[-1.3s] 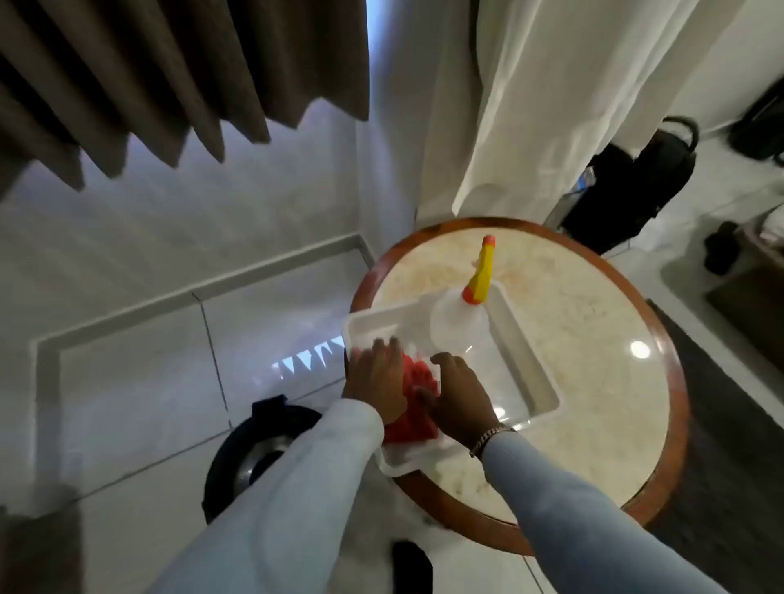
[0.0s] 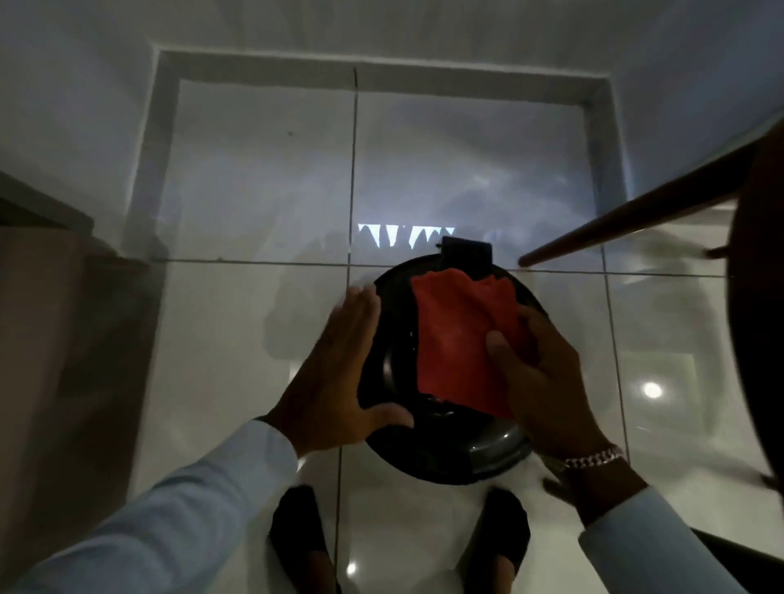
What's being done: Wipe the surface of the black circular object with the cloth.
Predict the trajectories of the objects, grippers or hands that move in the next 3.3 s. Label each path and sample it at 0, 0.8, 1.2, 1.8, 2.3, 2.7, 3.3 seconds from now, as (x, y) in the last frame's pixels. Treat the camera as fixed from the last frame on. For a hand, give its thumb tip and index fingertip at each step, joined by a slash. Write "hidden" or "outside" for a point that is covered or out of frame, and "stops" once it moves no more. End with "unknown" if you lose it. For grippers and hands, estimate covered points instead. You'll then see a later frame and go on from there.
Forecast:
red cloth: (466, 340) (443, 346) (458, 351) (522, 334) (494, 386) (475, 388) (489, 458)
left hand: (416, 410)/(375, 295) (422, 412)/(391, 301) (421, 409)/(396, 304) (444, 359)/(442, 297) (430, 347)/(444, 297) (428, 349)/(440, 297) (428, 354)/(443, 302)
right hand: (484, 333)/(492, 299) (422, 398)/(413, 357) (430, 397)/(431, 350) (490, 352)/(506, 314) (469, 432)/(470, 392) (447, 435)/(444, 392) (455, 458)/(496, 424)

